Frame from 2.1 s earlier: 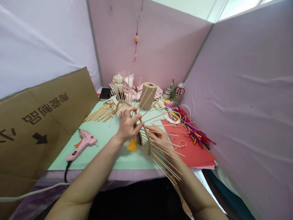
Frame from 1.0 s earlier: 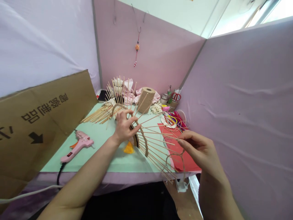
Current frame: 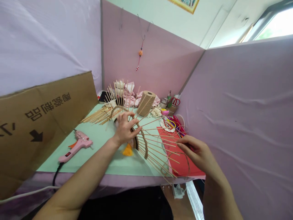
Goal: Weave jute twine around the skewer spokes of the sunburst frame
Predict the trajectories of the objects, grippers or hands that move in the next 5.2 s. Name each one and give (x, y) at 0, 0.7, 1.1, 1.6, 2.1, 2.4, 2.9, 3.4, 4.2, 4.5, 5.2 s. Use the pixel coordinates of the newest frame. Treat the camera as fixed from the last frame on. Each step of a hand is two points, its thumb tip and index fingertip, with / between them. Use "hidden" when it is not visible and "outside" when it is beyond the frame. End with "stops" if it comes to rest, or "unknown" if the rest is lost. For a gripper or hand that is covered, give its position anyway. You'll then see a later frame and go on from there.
skewer sunburst frame with pink center: (132, 126) (132, 128) (133, 128) (133, 126) (130, 128) (130, 124) (128, 125) stops
jute twine strand: (179, 156) (165, 158) (154, 151) (155, 152) (165, 149) (159, 143) (162, 143) (162, 144) (160, 161) (160, 162) (164, 159)
left hand: (140, 127)/(138, 123) (142, 128)/(138, 123) (142, 129)/(138, 123) (139, 118)/(139, 118) (142, 135)/(145, 128) (144, 128)/(145, 121) (145, 130)/(141, 125) (139, 129)/(140, 127) (137, 132)/(138, 128) stops
right hand: (178, 144)/(177, 146) (152, 146)/(150, 144) (146, 137)/(146, 136) (146, 133)/(145, 133) (141, 136)/(141, 134) (142, 129)/(142, 131) (140, 131)/(140, 131) (141, 134)/(140, 136) (150, 144)/(148, 145) (151, 148)/(148, 148) (167, 150)/(167, 152)

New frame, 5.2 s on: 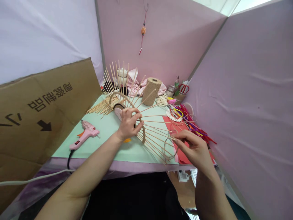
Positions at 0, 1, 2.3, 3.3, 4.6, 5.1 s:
skewer sunburst frame with pink center: (130, 115) (128, 115) (128, 114) (132, 110) stops
jute twine strand: (170, 149) (168, 149) (165, 139) (167, 134) (173, 149) (171, 146)
left hand: (142, 121)/(141, 117) (141, 121)/(141, 117) (144, 125)/(142, 117) (146, 122)/(144, 109) stops
right hand: (174, 139)/(173, 141) (172, 141)/(172, 145) (145, 132)/(145, 133) (146, 124)/(145, 125) (172, 147)/(171, 148) (170, 139)/(169, 141)

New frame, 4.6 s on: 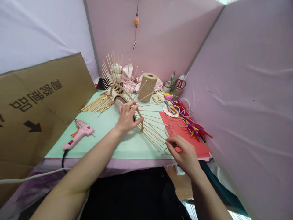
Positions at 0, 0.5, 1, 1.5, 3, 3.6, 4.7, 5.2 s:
skewer sunburst frame with pink center: (128, 108) (128, 107) (126, 107) (127, 107) (127, 107) (126, 108) (150, 73) (162, 55)
jute twine strand: (168, 145) (167, 142) (167, 128) (166, 127) (158, 129) (155, 130) (173, 117) (183, 119)
left hand: (143, 118)/(139, 106) (143, 118)/(139, 106) (143, 119)/(139, 106) (144, 120)/(140, 106) (144, 120)/(140, 106) (143, 121)/(139, 106) (167, 56)/(145, 46) (170, 22)/(144, 21)
right hand: (167, 143)/(166, 145) (166, 135)/(165, 138) (149, 123)/(150, 126) (147, 120)/(147, 123) (143, 119)/(145, 120) (146, 128)/(145, 128) (186, 81)/(181, 72) (195, 69)/(192, 63)

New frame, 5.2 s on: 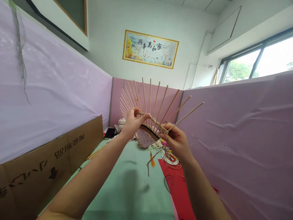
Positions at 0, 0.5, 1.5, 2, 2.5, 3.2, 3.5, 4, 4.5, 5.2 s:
skewer sunburst frame with pink center: (147, 125) (141, 132) (143, 132) (146, 137) (142, 138) (141, 136) (141, 135) (142, 137) (147, 137) (151, 136)
jute twine strand: (154, 158) (152, 185) (151, 167) (151, 174) (151, 174) (159, 166) (156, 167) stops
pink hot glue gun: (86, 180) (86, 180) (86, 180) (86, 180) (86, 180) (86, 180) (86, 180) (86, 180) (72, 197) hidden
right hand: (159, 133)/(160, 130) (156, 142)/(157, 141) (152, 141)/(151, 141) (156, 146)/(152, 145) (153, 149)/(151, 146) (164, 152)/(171, 144) (147, 155)/(151, 146) (147, 153)/(146, 144) (155, 152)/(153, 147) (155, 150)/(153, 144)

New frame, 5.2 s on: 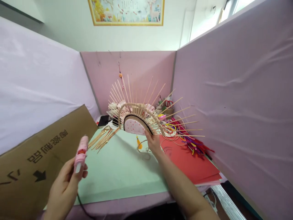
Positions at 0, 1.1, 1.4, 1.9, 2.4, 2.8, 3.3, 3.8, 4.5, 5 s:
skewer sunburst frame with pink center: (138, 117) (124, 132) (123, 132) (123, 133) (122, 132) (123, 132) (123, 133) (127, 132) (130, 132) (138, 123)
pink hot glue gun: hidden (108, 174) (105, 175) (103, 175) (102, 177) (101, 177) (101, 177) (102, 170) (74, 185) (85, 170)
right hand: (145, 130)/(142, 125) (136, 144)/(131, 136) (137, 143)/(130, 136) (136, 143)/(130, 136) (136, 144)/(130, 135) (136, 144)/(130, 135) (135, 145)/(131, 135) (137, 144)/(133, 134) (137, 141)/(134, 133) (142, 134)/(140, 126)

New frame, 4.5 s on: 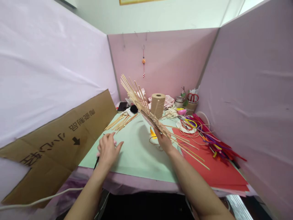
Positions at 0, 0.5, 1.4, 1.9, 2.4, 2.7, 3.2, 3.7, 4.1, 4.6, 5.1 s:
skewer sunburst frame with pink center: (149, 119) (158, 112) (159, 109) (157, 109) (156, 109) (156, 110) (156, 111) (154, 110) (154, 110) (157, 112) (159, 113)
jute twine strand: (155, 142) (155, 142) (155, 142) (174, 148) (208, 162) (235, 165) (219, 154) (190, 154) (172, 152) (167, 156) (169, 158)
pink hot glue gun: (99, 153) (107, 144) stops
left hand: (122, 141)/(116, 133) (166, 130)/(161, 116) (168, 118)/(167, 114) (165, 118)/(164, 115) (166, 120)/(165, 118) (166, 121)/(165, 118) (166, 122)/(165, 120) (164, 120)/(163, 117) (164, 121)/(163, 118) (166, 124)/(165, 121) (167, 126)/(167, 123)
right hand: (155, 129)/(153, 121) (160, 123)/(159, 115) (160, 124)/(161, 115) (178, 135)/(177, 131) (211, 147)/(210, 146) (220, 138)/(214, 137) (226, 147)/(212, 136) (184, 141)/(179, 141) (179, 143)/(173, 137) (174, 122)/(177, 123) (177, 127)/(180, 127)

